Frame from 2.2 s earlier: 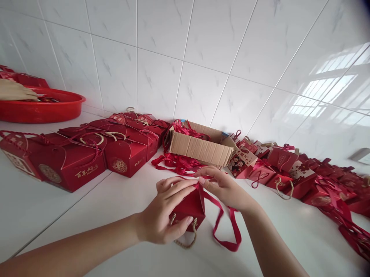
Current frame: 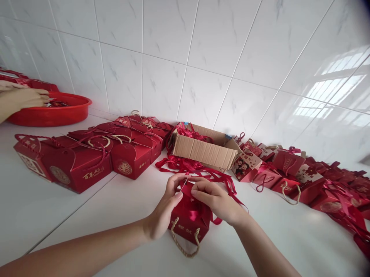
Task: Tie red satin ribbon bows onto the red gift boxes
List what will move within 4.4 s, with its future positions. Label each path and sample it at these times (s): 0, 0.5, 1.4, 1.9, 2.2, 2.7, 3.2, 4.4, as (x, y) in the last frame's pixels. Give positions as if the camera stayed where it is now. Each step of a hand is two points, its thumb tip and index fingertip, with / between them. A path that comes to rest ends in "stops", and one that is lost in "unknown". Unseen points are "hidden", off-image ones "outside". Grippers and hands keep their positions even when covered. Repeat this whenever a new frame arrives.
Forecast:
red gift box with rope handle: (189, 214) (190, 214) (189, 210) (193, 206) stops
red satin ribbon: (199, 211) (200, 210) (210, 202) (205, 190) (209, 189) (215, 181) (211, 180) (207, 183)
left hand: (181, 188)/(187, 177) (185, 182)/(189, 184) (182, 183)/(176, 186) (181, 172)/(166, 179) (168, 162)/(152, 169) (195, 124)/(186, 136) (201, 139)/(196, 134) (201, 130)/(189, 116)
right hand: (191, 191)/(197, 204) (193, 185)/(192, 196) (214, 204)/(213, 206) (236, 196)/(247, 201) (264, 197)/(277, 209) (266, 150)/(270, 162) (239, 149)/(248, 145) (246, 140)/(247, 145)

